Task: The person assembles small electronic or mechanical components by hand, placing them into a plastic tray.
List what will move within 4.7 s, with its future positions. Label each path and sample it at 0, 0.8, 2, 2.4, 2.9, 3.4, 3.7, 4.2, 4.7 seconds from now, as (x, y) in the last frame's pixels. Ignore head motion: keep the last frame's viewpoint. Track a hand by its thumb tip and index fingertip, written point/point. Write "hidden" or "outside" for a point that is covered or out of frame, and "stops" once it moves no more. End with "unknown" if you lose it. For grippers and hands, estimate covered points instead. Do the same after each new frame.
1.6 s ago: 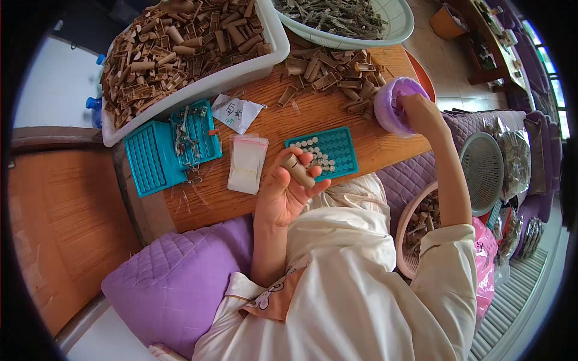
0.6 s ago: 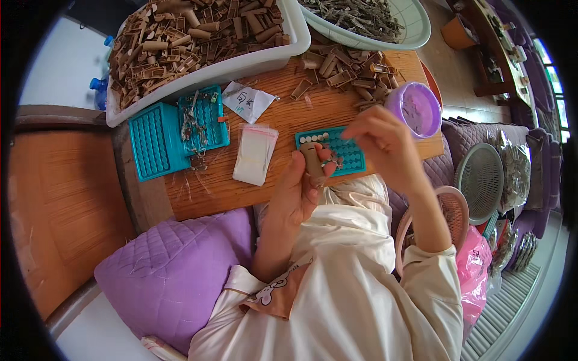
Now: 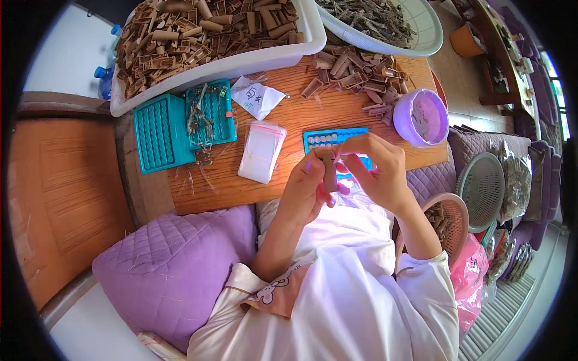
brown plastic cylinder light: (328, 170) (333, 169) (325, 168) (326, 169) (326, 168) (439, 184) hidden hidden hidden
left hand: (309, 156)/(335, 149) (328, 156)/(341, 152) (311, 151)/(335, 149) (315, 152)/(336, 153) (318, 152)/(334, 151) (323, 157)/(305, 130) (145, 85)/(142, 68) (165, 67)/(157, 69) (180, 55)/(170, 52)
right hand: (349, 155)/(346, 151) (347, 160)/(348, 158) (338, 153)/(338, 153) (338, 152)/(339, 154) (339, 155)/(339, 154) (449, 180)/(445, 177) (453, 202)/(448, 193) (363, 10)/(367, 6) (372, 11)/(372, 4)

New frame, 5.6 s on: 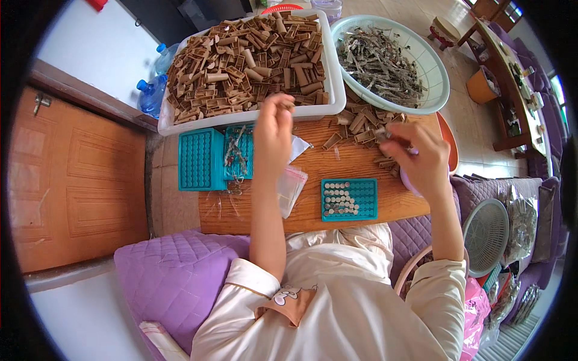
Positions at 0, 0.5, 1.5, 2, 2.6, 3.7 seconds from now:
brown plastic half-shell housing: (285, 105) (231, 126) (130, 141) (237, 134) hidden hidden
small LED wire module: (381, 134) (358, 175) (359, 183) (360, 184) (377, 182) (374, 179)
left hand: (289, 111)/(291, 101) (228, 129)/(244, 124) (139, 132)/(140, 126) (225, 129)/(244, 121) (114, 110)/(112, 109) (176, 87)/(173, 83)
right hand: (390, 142)/(395, 126) (362, 185)/(365, 170) (362, 192)/(364, 179) (361, 191)/(365, 179) (375, 188)/(379, 176) (374, 184)/(377, 173)

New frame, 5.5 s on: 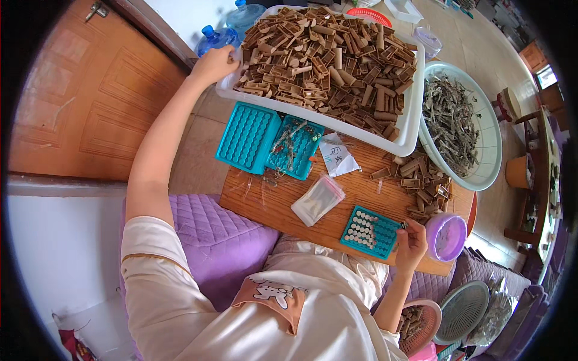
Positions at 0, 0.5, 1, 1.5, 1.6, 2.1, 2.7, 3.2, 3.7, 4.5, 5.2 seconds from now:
small LED wire module: (403, 226) (405, 226) (403, 227) (404, 227) (405, 228) (402, 228) (397, 229) (399, 231) (424, 240) (382, 256) (365, 241)
left hand: (236, 66)/(230, 52) (203, 53)/(193, 58) (238, 76)/(228, 63) (187, 92)/(186, 90) (182, 99)/(175, 92) (232, 99)/(228, 85) (229, 90)/(222, 89) (182, 83)/(175, 81) (467, 201)/(469, 183) (381, 260)/(376, 249) (357, 249)/(369, 217)
right hand: (401, 229)/(407, 222) (403, 229)/(409, 223) (400, 231)/(407, 224) (401, 231)/(407, 224) (402, 233)/(408, 227) (399, 233)/(406, 224) (395, 234)/(401, 226) (396, 236)/(403, 229) (418, 244)/(430, 237) (382, 258)/(390, 251) (365, 247)/(374, 247)

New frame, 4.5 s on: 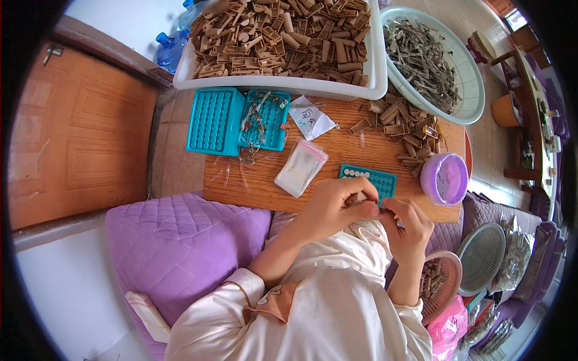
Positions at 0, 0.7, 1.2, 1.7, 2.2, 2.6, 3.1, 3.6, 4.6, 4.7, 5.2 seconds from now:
brown plastic half-shell housing: (357, 199) (348, 187) (346, 182) (334, 176) (345, 174) (339, 171) (346, 190) (352, 207) (353, 201) (346, 197) (344, 199)
small LED wire module: (381, 210) (356, 194) (348, 185) (335, 179) (347, 176) (340, 173) hidden hidden hidden hidden (344, 200)
left hand: (380, 213)/(372, 203) (348, 204)/(353, 168) (348, 190)/(354, 164) (329, 177)/(331, 155) (349, 181)/(346, 161) (336, 165)/(339, 149) unknown
right hand: (382, 213)/(388, 203) (359, 203)/(367, 199) (358, 203)/(356, 189) (344, 195)/(353, 179) (353, 184)/(361, 159) (384, 177)/(386, 166) (376, 201)/(377, 197) (363, 211)/(368, 200) (363, 211)/(363, 205) (376, 203)/(377, 194) (372, 194)/(374, 192)

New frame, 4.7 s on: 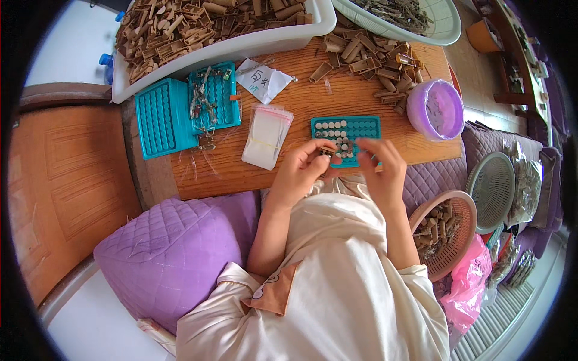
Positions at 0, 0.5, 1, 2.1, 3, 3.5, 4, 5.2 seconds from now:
brown plastic half-shell housing: (326, 155) (324, 158) (334, 162) (306, 138) (323, 153) (306, 144) (314, 143) (344, 164)
small LED wire module: hidden (324, 159) hidden (307, 140) hidden hidden hidden hidden
brown plastic half-shell cover: hidden hidden hidden (352, 113) (323, 147) (308, 142) (315, 141) (344, 163)
left hand: (329, 157)/(336, 147) (326, 154)/(333, 145) (337, 164)/(342, 152) (301, 136)/(302, 116) (333, 161)/(331, 135) (296, 144)/(315, 127) (297, 138)/(319, 123) (328, 159)/(354, 146)
right hand: (362, 155)/(361, 143) (357, 145)/(358, 141) (347, 166)/(351, 159) (345, 126)/(352, 110) (323, 164)/(330, 144) (343, 172)/(339, 152) (441, 109)/(439, 99) (373, 160)/(380, 150)

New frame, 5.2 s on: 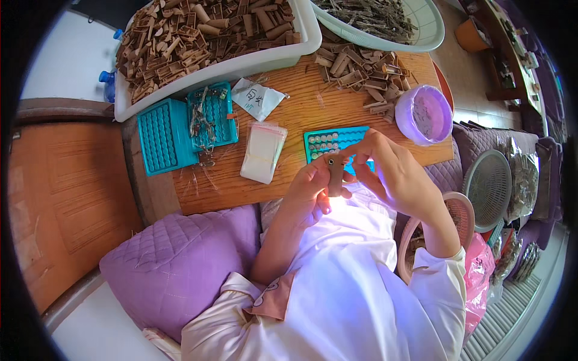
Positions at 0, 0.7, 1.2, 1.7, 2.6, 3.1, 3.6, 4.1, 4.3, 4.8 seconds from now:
brown plastic half-shell housing: (335, 174) (340, 182) (339, 175) (343, 176) (344, 175) (426, 203) hidden hidden hidden hidden
brown plastic half-shell cover: (335, 173) (340, 181) (339, 174) (343, 175) (344, 174) (426, 202) hidden hidden hidden hidden
brown plastic half-shell housing: hidden hidden hidden hidden hidden hidden hidden (203, 37) (216, 65) (149, 278)
left hand: (319, 170)/(344, 157) (324, 172)/(346, 165) (331, 167)/(349, 160) (333, 162)/(351, 159) (338, 164)/(354, 163) (356, 180)/(354, 152) (201, 50)/(195, 46) (203, 41)/(197, 44) (216, 70)/(219, 72) (156, 290)/(135, 255)
right hand: (361, 168)/(366, 158) (359, 179)/(363, 166) (356, 176)/(361, 170) (363, 168)/(364, 160) (361, 166)/(358, 159) (438, 198)/(428, 188) (426, 55)/(418, 52) outside outside (378, 18)/(373, 5)

